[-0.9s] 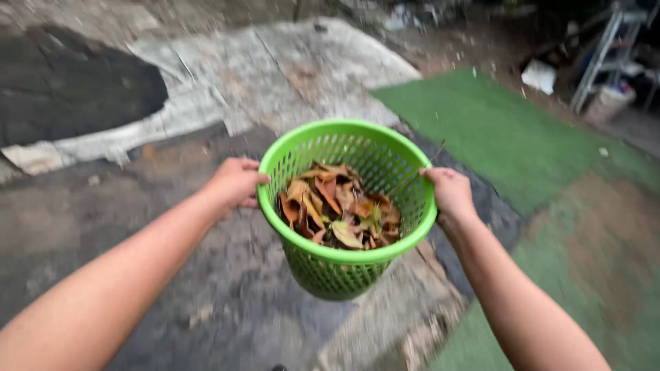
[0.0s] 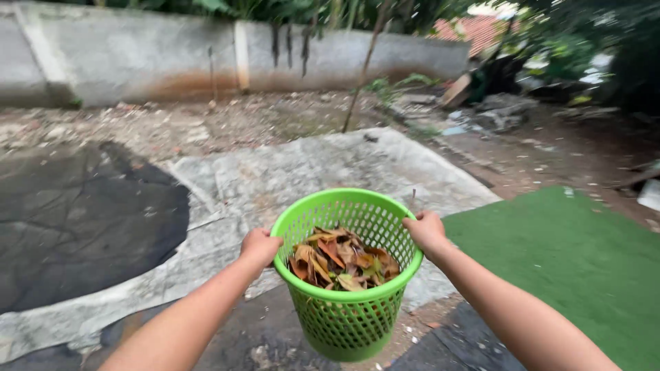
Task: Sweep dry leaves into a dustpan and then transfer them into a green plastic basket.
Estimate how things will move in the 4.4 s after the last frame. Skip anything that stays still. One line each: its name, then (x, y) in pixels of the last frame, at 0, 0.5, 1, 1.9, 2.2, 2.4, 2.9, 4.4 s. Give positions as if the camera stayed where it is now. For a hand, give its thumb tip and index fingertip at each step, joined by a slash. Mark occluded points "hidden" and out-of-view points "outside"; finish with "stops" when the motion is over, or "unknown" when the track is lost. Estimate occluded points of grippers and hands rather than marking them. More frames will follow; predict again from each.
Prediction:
green plastic basket of dry leaves: (345, 268) (301, 189) (314, 140) (346, 103) (350, 98) (351, 91) (367, 84) (413, 57)
left hand: (280, 246)/(277, 246) (256, 167)/(256, 165) (279, 127)/(279, 129) (324, 95)/(321, 96) (331, 91)/(328, 93) (335, 86)/(331, 88) (352, 81)/(349, 81) (399, 63)/(400, 65)
right hand: (406, 226)/(412, 229) (348, 178)/(350, 175) (353, 129)/(355, 126) (372, 101)/(375, 98) (374, 96)/(376, 93) (374, 90)/(376, 86) (385, 82)/(388, 78) (417, 59)/(416, 57)

